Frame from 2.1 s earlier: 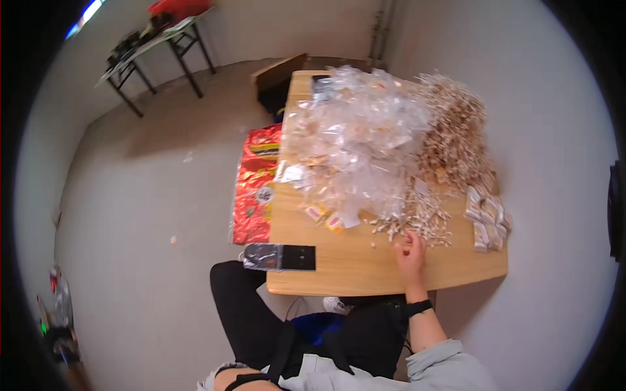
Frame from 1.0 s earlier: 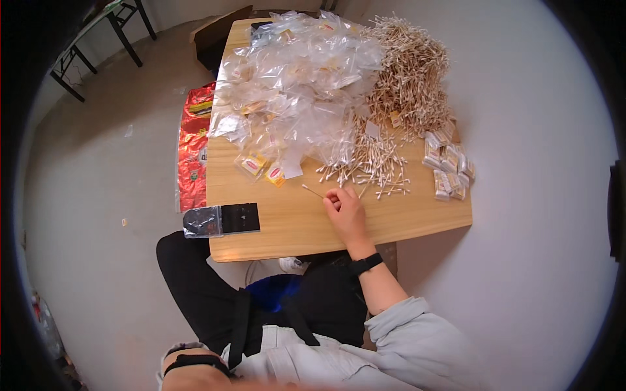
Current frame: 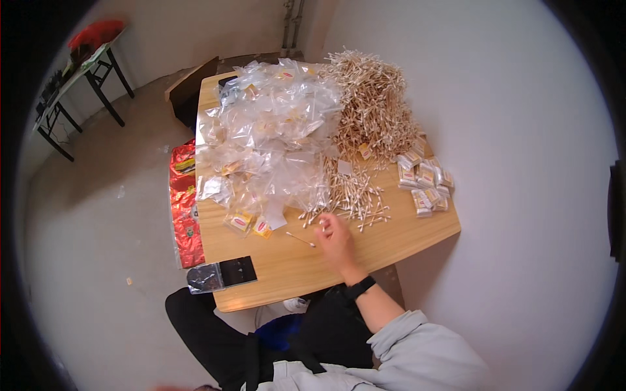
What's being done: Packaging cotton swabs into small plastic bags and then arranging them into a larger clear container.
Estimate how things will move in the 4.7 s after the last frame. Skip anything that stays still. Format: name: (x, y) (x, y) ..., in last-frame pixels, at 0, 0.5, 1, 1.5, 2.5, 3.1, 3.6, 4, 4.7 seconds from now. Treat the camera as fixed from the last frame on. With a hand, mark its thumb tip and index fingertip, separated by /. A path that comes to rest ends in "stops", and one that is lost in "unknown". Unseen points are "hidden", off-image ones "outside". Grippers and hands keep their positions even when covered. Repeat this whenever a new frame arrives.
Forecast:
bunch of cotton swabs: hidden hidden (337, 198) (309, 237) (293, 253) (305, 252) (297, 242) (297, 248) (292, 265)
left hand: outside (278, 288)/(279, 283) (319, 264)/(310, 234) (321, 277)/(308, 247) (289, 265)/(288, 245) (307, 277)/(294, 248) (297, 249)/(278, 226) (308, 266)/(288, 239) (312, 289)/(291, 259)
right hand: (317, 230)/(323, 218) (317, 184)/(329, 167) (333, 204)/(333, 187) (313, 240)/(311, 227) (300, 251)/(298, 244) (337, 238)/(333, 228) (322, 256)/(323, 253) (314, 241)/(310, 227) (329, 243)/(331, 241)

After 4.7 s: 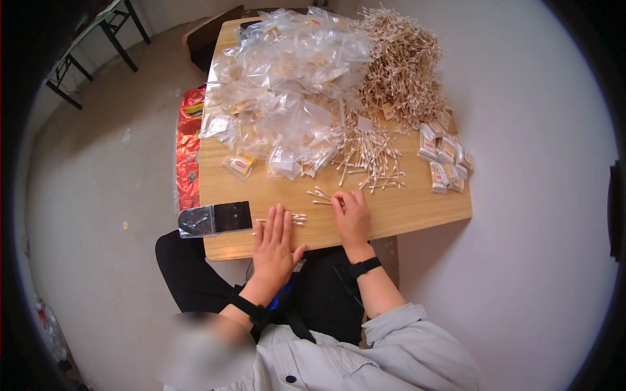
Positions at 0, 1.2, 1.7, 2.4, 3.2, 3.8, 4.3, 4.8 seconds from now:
bunch of cotton swabs: (289, 219) (299, 216) (299, 213) stops
left hand: (306, 248)/(288, 211) (325, 254)/(303, 207) (320, 249)/(300, 203) (319, 255)/(299, 204) unknown
right hand: (332, 200)/(334, 198) (315, 209)/(312, 206) (317, 208)/(317, 204) (317, 205)/(318, 201) (314, 195)/(318, 195) (314, 191)/(312, 189) (315, 196)/(314, 194) (315, 195)/(315, 193)

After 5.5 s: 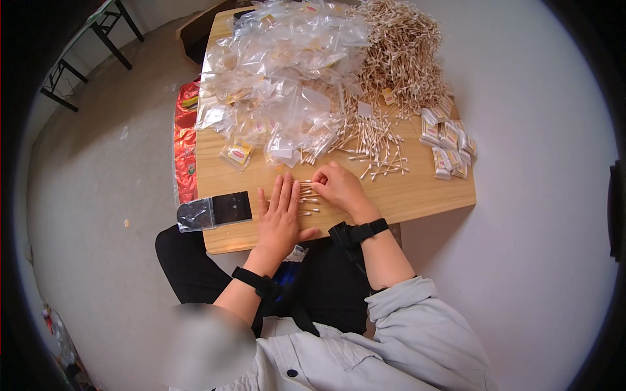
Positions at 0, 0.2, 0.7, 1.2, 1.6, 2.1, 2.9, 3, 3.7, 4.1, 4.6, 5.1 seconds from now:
right hand: (315, 183)/(318, 181) (315, 180)/(319, 179) (325, 175)/(323, 172) (327, 187)/(327, 173) (324, 196)/(326, 182) (314, 204)/(316, 200) (316, 198)/(317, 195) (316, 197)/(318, 194) (329, 181)/(322, 169) (343, 179)/(330, 167) (320, 190)/(312, 173) (364, 174)/(373, 173)

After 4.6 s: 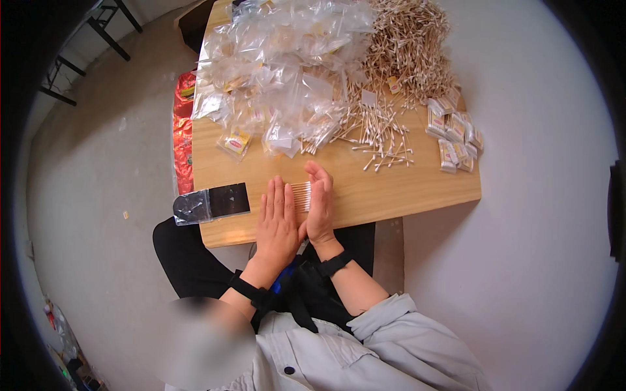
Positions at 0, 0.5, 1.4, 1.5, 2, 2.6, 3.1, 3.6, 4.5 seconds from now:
bunch of cotton swabs: (294, 197) (300, 199) (302, 203) (302, 204) (302, 205) (300, 204) (298, 203) (292, 200) (264, 202)
few cotton swabs: (371, 162) (373, 162) (336, 162) (328, 161) (316, 161) (300, 179) (300, 186) hidden hidden
right hand: (321, 182)/(312, 164) (367, 165)/(376, 163) (338, 169)/(340, 163) (329, 167)/(332, 160) (321, 179)/(321, 176) (317, 175)/(317, 172) (330, 180)/(316, 168) (320, 177)/(310, 163) (320, 168)/(321, 163)

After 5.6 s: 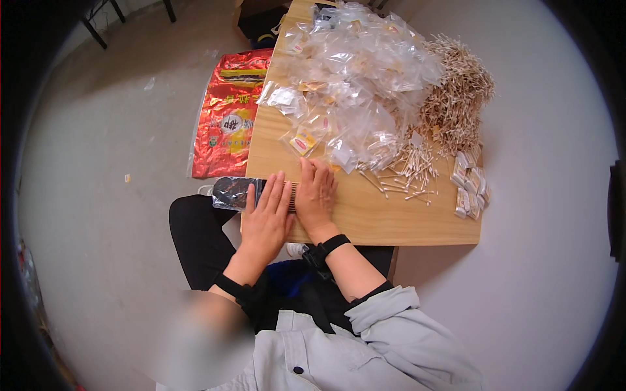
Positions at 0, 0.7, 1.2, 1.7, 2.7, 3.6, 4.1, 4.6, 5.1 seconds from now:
bunch of cotton swabs: (291, 197) (282, 197) (284, 197) (286, 198) (283, 196) (281, 196) (272, 197) (260, 192) (258, 195)
left hand: (288, 214)/(286, 183) (286, 225)/(274, 186) (278, 210)/(278, 174) (296, 220)/(288, 185) (272, 214)/(260, 187) (252, 193)/(246, 195) (252, 193)/(246, 196) (253, 194)/(247, 195) (226, 180)/(227, 180)
right hand: (301, 178)/(304, 157) (304, 175)/(304, 156) (300, 176)/(302, 154) (299, 177)/(303, 154) (300, 175)/(303, 149) (298, 175)/(299, 150) (289, 174)/(291, 150) (271, 173)/(273, 149) (271, 172)/(273, 149)

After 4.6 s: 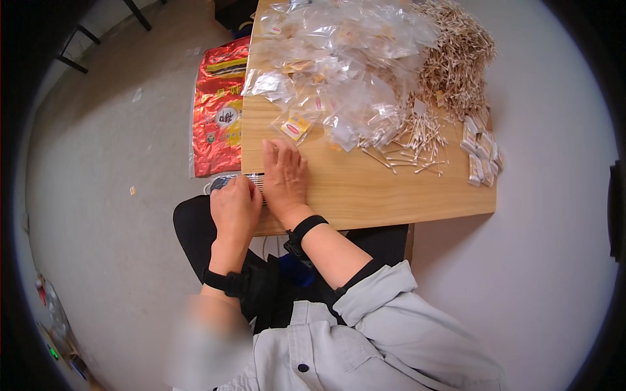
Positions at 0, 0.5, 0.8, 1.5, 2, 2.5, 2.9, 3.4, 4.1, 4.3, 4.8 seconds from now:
yellow label card with white back: (343, 135) (343, 135) (343, 135) (342, 141) (322, 171) (319, 221) (313, 197) (322, 199) (318, 179) (323, 176) (290, 186)
left hand: (252, 188)/(246, 190) (224, 178)/(226, 177) (223, 179)/(227, 178) (220, 192)/(227, 194) (214, 196)/(223, 197) (203, 199)/(220, 198) (205, 199)/(221, 197) (205, 198)/(222, 195) (212, 193)/(220, 190) (219, 185)/(221, 183) (230, 179)/(232, 177)
right hand: (269, 164)/(266, 138) (268, 163)/(266, 139) (287, 164)/(280, 143) (338, 150)/(349, 132) (321, 195)/(325, 167) (329, 223)/(325, 206) (320, 199)/(316, 176) (331, 189)/(331, 174) (329, 181)/(328, 170) (333, 182)/(330, 163) (299, 186)/(297, 169)

